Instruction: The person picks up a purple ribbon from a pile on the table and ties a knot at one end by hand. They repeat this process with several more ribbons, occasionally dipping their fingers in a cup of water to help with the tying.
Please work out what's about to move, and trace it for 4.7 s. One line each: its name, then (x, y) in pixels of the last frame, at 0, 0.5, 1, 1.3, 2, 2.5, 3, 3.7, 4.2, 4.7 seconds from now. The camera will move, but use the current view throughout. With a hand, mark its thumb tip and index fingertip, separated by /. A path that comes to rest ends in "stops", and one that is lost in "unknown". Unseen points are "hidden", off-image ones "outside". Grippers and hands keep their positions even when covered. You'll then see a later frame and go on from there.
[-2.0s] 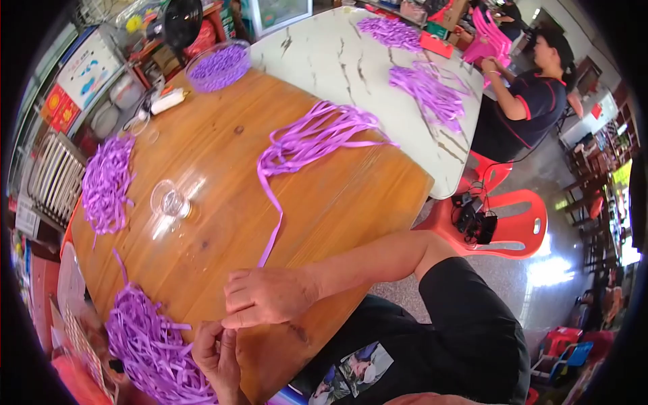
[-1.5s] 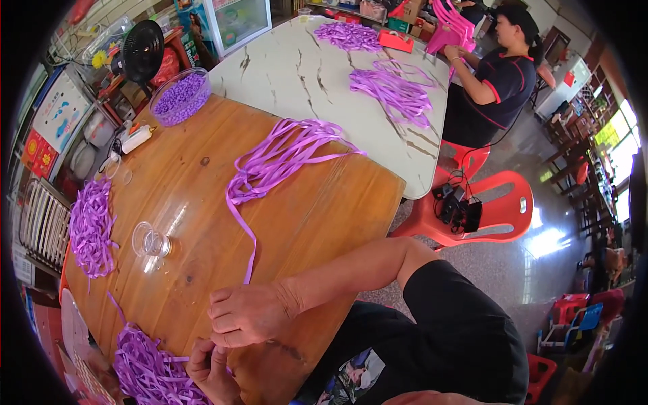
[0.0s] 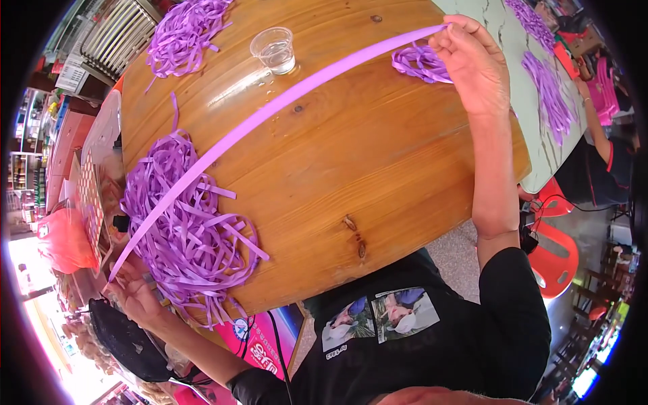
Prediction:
purple ribbon: (248, 125) (301, 140) (329, 101) (343, 106) (356, 105) (359, 111) (364, 123) (386, 169) (385, 173) (386, 177)
left hand: (105, 279)/(107, 272) (130, 210)/(142, 203) (336, 103)/(354, 96) (352, 112)/(364, 120) (341, 122)/(347, 114) (348, 129)/(347, 116) (352, 132)/(353, 121) (361, 140)/(363, 128) (365, 147)/(363, 131) (372, 152)/(366, 136)
right hand: (458, 31)/(448, 18) (408, 53)/(405, 31) (370, 104)/(369, 85) (367, 115)/(358, 95) (379, 99)/(363, 78) (373, 119)/(374, 98) (379, 128)/(378, 106) (380, 143)/(379, 117) (387, 144)/(381, 122) (389, 154)/(385, 130)

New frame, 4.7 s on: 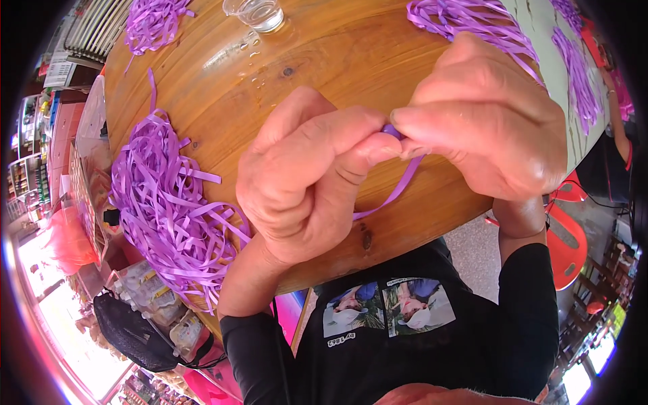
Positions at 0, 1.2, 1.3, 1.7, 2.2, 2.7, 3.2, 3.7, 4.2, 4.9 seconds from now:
purple ribbon: (405, 180) (394, 191) (395, 187) (398, 182) (402, 180) (404, 180) (400, 176) (407, 173) (402, 174) (399, 179)
left hand: (386, 142)/(378, 117) (351, 131)/(366, 129) (353, 129)/(367, 128) (382, 133)/(370, 114) (390, 135)/(377, 110) (391, 141)/(379, 113) (384, 129)/(380, 115) (376, 125)/(367, 108) (379, 135)/(368, 115) (393, 146)/(380, 120)
right hand: (411, 143)/(409, 114) (395, 149)/(391, 108) (394, 138)/(393, 99) (405, 121)/(395, 98) (399, 131)/(385, 88) (403, 140)/(401, 102) (404, 118)/(398, 83) (399, 139)/(377, 71) (403, 147)/(400, 101) (405, 141)/(400, 101)

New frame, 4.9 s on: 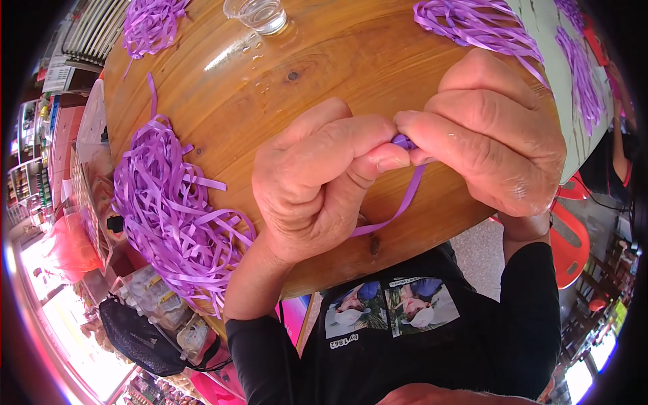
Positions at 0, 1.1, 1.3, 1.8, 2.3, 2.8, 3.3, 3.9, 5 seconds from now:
purple ribbon: (411, 192) (407, 195) (404, 199) (402, 202) (396, 200) (424, 182) (536, 49) (458, 11) hidden
left hand: (405, 159)/(391, 131) (397, 154)/(389, 128) (398, 157)/(394, 134) (403, 162)/(398, 147) (404, 159)/(402, 154) (336, 95)/(348, 85) (296, 64)/(299, 61) (50, 281)/(44, 266) (96, 323)/(82, 301)
right hand: (416, 151)/(414, 115) (408, 161)/(407, 125) (406, 164)/(403, 128) (407, 168)/(412, 137) (406, 163)/(418, 129) (406, 90)/(402, 60) unknown

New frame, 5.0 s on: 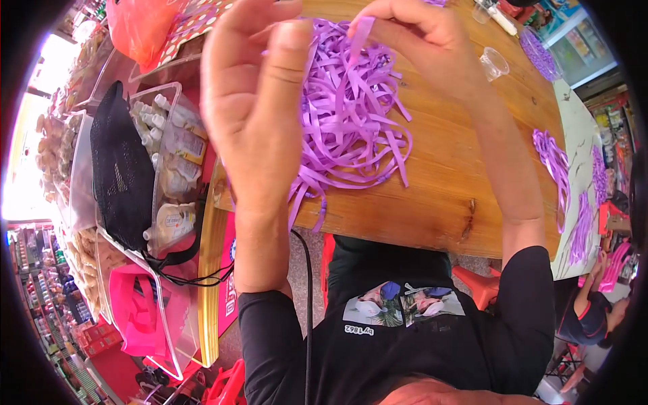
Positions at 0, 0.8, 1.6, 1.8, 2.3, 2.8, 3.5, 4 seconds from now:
purple ribbon: (358, 40) (482, 104) (478, 135) (472, 121) (501, 144) (497, 173) (473, 142) (467, 148)
left hand: (288, 9)/outside (357, 59)/(348, 40) (439, 104)/(453, 89) (514, 146)/(518, 126) (487, 140)/(489, 137) (505, 135)/(508, 130) (474, 87)/(472, 89) (464, 89)/(465, 91)
right hand: (363, 31)/(354, 27) (524, 116)/(511, 101) (523, 156)/(516, 151) (520, 151)/(517, 141) (518, 156)/(518, 151) (512, 138)/(515, 133) (487, 62)/(487, 62) (490, 57)/(496, 63)

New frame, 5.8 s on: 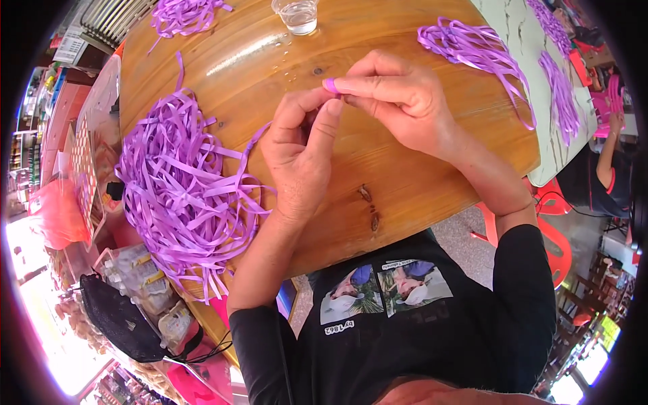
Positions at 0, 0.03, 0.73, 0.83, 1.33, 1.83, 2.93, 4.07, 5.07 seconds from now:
purple ribbon: (261, 132) (265, 130) (331, 150) (342, 103) (350, 107) (325, 116) (341, 161) stops
left hand: (333, 104)/(331, 96) (337, 104)/(333, 95) (339, 105)/(341, 97) (344, 106)/(344, 97) (350, 107)/(347, 106) (345, 105)/(340, 99) (330, 101)/(339, 97) (336, 102)/(334, 97) (338, 105)/(342, 100)
right hand: (351, 104)/(331, 90) (353, 102)/(334, 89) (363, 106)/(349, 94) (367, 104)/(350, 92) (373, 92)/(366, 81) (369, 107)/(371, 99) (362, 94)/(359, 90) (360, 98)/(359, 89) (368, 108)/(364, 102)

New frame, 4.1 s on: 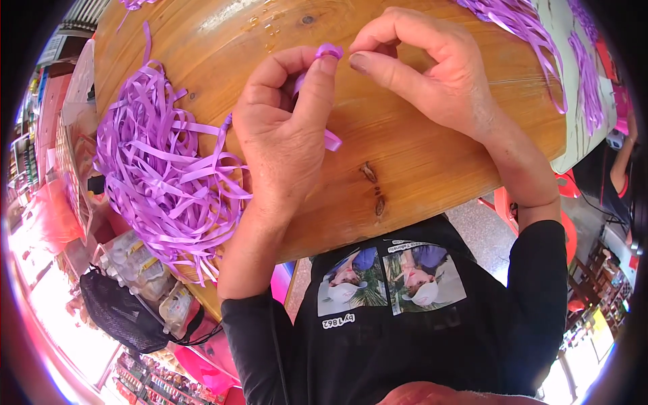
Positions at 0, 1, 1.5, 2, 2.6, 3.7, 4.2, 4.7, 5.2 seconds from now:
left hand: (328, 60)/(326, 54) (331, 65)/(337, 57) (332, 66)/(331, 61) (346, 71)/(339, 59) (326, 68)/(335, 63) (344, 74)/(351, 66) (333, 73)/(336, 60) (350, 77)/(349, 62) (332, 71)/(330, 62)
right hand: (363, 55)/(362, 43) (375, 69)/(369, 61) (361, 59)/(355, 51) (370, 63)/(369, 58) (369, 68)/(364, 52) (379, 64)/(378, 62) (371, 66)/(361, 51) (382, 62)/(374, 53) (386, 30)/(377, 26)

